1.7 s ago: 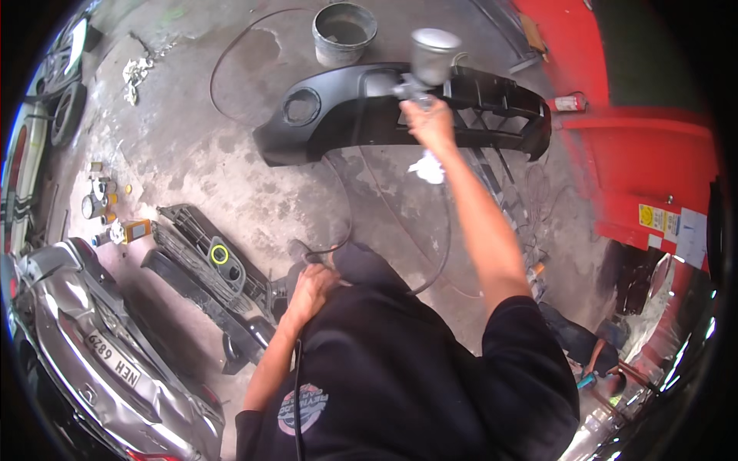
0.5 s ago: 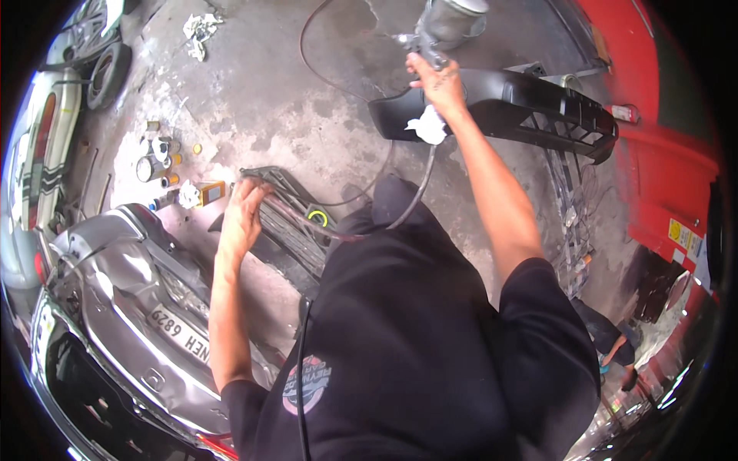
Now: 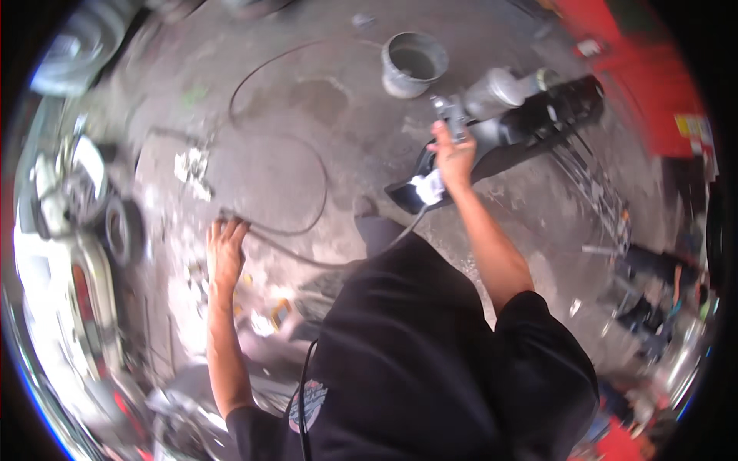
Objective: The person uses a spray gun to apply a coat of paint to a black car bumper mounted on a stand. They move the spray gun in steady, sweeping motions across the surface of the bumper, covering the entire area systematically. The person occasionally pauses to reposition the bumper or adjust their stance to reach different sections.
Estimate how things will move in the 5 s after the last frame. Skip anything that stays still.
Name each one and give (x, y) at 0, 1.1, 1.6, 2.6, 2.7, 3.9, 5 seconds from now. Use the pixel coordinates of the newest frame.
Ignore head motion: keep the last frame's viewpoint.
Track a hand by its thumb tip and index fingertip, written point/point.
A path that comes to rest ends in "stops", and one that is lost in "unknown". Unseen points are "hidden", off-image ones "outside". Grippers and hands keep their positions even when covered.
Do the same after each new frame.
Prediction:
silver spray gun with paint cup: (470, 107) (488, 153) (496, 124) (380, 198) (368, 205) (356, 176) (411, 135)
long air hose: (340, 265) (320, 54) (352, 25) (328, 54) (324, 59) (326, 46) (323, 31)
left hand: (233, 240)/(246, 223) (313, 13)/(321, 12) outside (348, 4)/(351, 5) (347, 6)/(350, 7) outside/(364, 1) outside
right hand: (437, 123)/(436, 124) (472, 123)/(472, 134) (481, 96)/(479, 104) (396, 168)/(388, 166) (386, 176)/(377, 174) (366, 153)/(363, 154) (407, 101)/(405, 114)

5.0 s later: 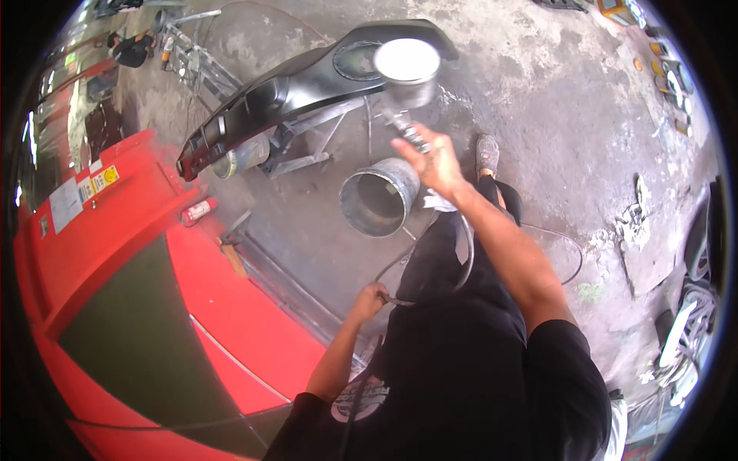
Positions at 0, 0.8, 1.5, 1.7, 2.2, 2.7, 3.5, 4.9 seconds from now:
silver spray gun with paint cup: (407, 98) (513, 42) (488, 9) (520, 50) (370, 102) (400, 105) (204, 208) (205, 170)
long air hose: (458, 285) (571, 193) (592, 143) (607, 181) (490, 263) (436, 297) (307, 303) (254, 272)
left hand: (385, 300)/(386, 297) (512, 239)/(508, 228) (551, 203)/(545, 190) (538, 238)/(535, 231) (451, 296)/(448, 289) (374, 300)/(371, 293) (291, 298)/(291, 293) (242, 245)/(241, 238)
right hand: (398, 145)/(407, 130) (517, 65)/(518, 60) (500, 31)/(495, 24) (527, 69)/(526, 62) (379, 150)/(380, 139) (389, 143)/(399, 134) (221, 230)/(221, 217) (213, 191)/(218, 182)

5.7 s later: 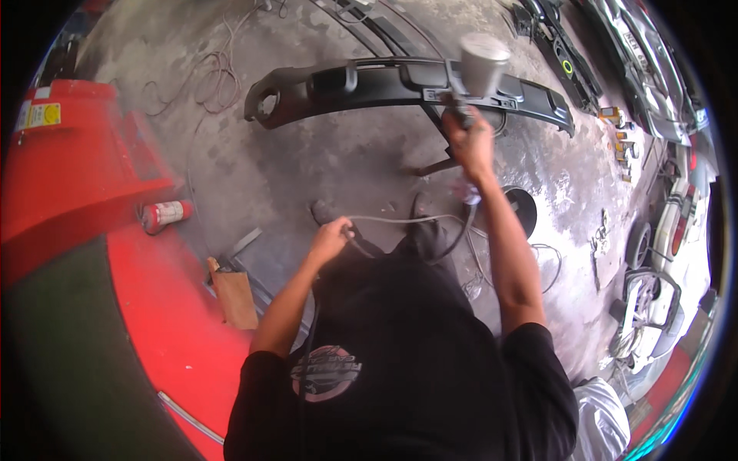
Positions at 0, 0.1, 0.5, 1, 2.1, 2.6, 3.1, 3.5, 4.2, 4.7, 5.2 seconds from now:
silver spray gun with paint cup: (473, 90) (404, 82) (317, 99) (535, 104) (457, 141) (251, 143) (294, 140) (240, 126) (244, 111) (222, 107) (295, 76)
long air hose: (427, 260) (388, 267) (343, 269) (393, 256) (304, 267) (258, 281) (257, 280) (247, 247) (224, 253) (226, 226) (234, 240)
left hand: (350, 233)/(347, 224) (323, 235)/(321, 227) (291, 238)/(290, 231) (317, 236)/(315, 226) (253, 243)/(252, 235) (226, 255)/(228, 250) (229, 256)/(230, 250) (230, 256)/(229, 250) (223, 246)/(223, 241) (218, 244)/(217, 241) (219, 230)/(220, 225)
right hand: (444, 113)/(453, 110) (383, 116)/(394, 113) (312, 140)/(316, 128) (485, 113)/(497, 120) (405, 146)/(425, 158) (249, 174)/(254, 162) (273, 164)/(284, 163) (236, 147)/(242, 143) (234, 135)/(244, 132) (218, 127)/(225, 122) (277, 109)/(290, 106)

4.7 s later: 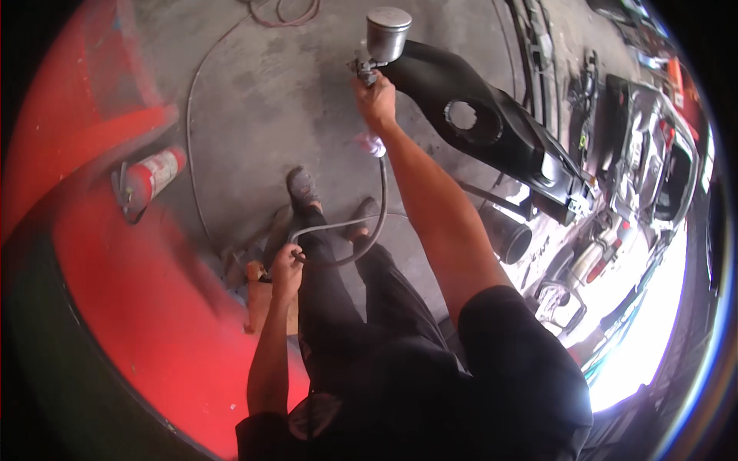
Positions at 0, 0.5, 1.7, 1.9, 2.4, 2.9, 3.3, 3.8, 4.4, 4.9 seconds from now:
silver spray gun with paint cup: (379, 54) (572, 184) (558, 117) (468, 49) (512, 83) (596, 199) (576, 164) (590, 183) (600, 191) (594, 175)
long air hose: (360, 251) (420, 292) (453, 231) (395, 215) (439, 256) (512, 260) (506, 277) (530, 275) (561, 266) (561, 273)
left hand: (302, 256)/(300, 252) (330, 249)/(335, 242) (357, 207)/(359, 197) (302, 209)/(306, 199) (349, 229)/(351, 219) (455, 239)/(455, 227) (457, 253)/(455, 241) (490, 247)/(487, 237) (542, 258)/(534, 252) (546, 253)/(543, 247)
right hand: (359, 81)/(367, 77) (530, 179)/(534, 181) (529, 112)/(532, 120) (442, 59)/(449, 65) (491, 95)/(494, 93) (581, 186)/(579, 193) (563, 166)/(560, 166) (577, 181)/(575, 182) (591, 190)/(590, 190) (588, 187)/(583, 181)

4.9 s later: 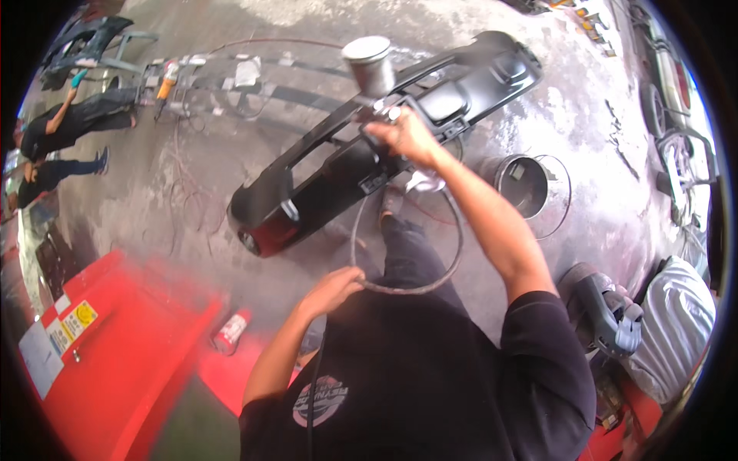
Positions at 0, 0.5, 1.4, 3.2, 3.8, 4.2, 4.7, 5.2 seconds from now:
silver spray gun with paint cup: (377, 90) (506, 51) (436, 67) (482, 39) (405, 103) (335, 174) (571, 73) (500, 114)
long air hose: (445, 277) (464, 234) (432, 275) (521, 210) (477, 292) (471, 302) (541, 260) (512, 289)
left hand: (362, 286)/(362, 278) (382, 272)/(381, 265) (358, 280)/(359, 274) (431, 260)/(428, 253) (403, 286)/(402, 278) (402, 295)/(403, 286) (466, 279)/(464, 270) (434, 294)/(431, 285)
right hand: (375, 127)/(379, 118) (479, 73)/(490, 76) (415, 101)/(423, 101) (465, 73)/(469, 68) (410, 150)/(409, 135) (357, 217)/(349, 204) (556, 95)/(557, 97) (484, 154)/(482, 138)

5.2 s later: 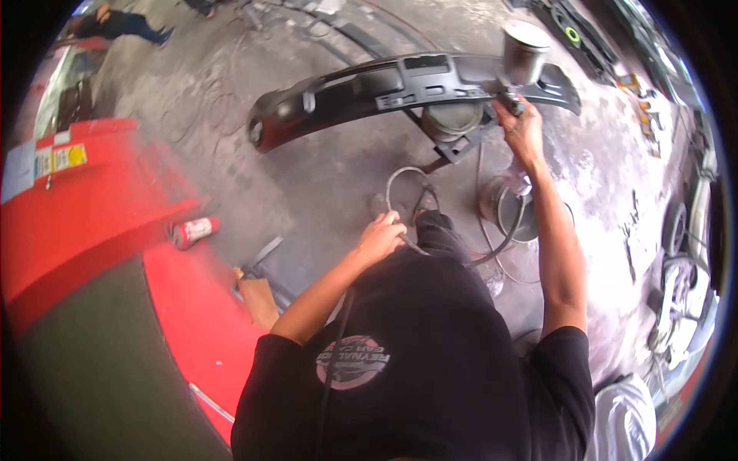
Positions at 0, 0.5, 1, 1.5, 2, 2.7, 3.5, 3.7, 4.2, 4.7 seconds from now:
silver spray gun with paint cup: (517, 76) (318, 111) (596, 133) (475, 138) (354, 139) (308, 139) (295, 140) (295, 130) (216, 147) (236, 118)
long air hose: (482, 260) (414, 271) (489, 267) (416, 282) (404, 269) (321, 279) (267, 282) (262, 269) (221, 255) (200, 232)
left hand: (400, 244)/(401, 234) (363, 264)/(364, 256) (404, 257)/(404, 249) (355, 247)/(355, 242) (341, 260)/(339, 257) (281, 269)/(283, 265) (246, 259)/(247, 255) (241, 247)/(241, 244) (199, 244)/(202, 241) (192, 227)/(194, 224)
right hand: (493, 103)/(496, 94) (327, 152)/(328, 136) (563, 136)/(570, 141) (452, 169)/(458, 166) (358, 183)/(356, 169) (301, 173)/(308, 165) (282, 165)/(298, 159) (279, 153)/(295, 149) (216, 172)/(221, 164) (234, 135)/(246, 136)

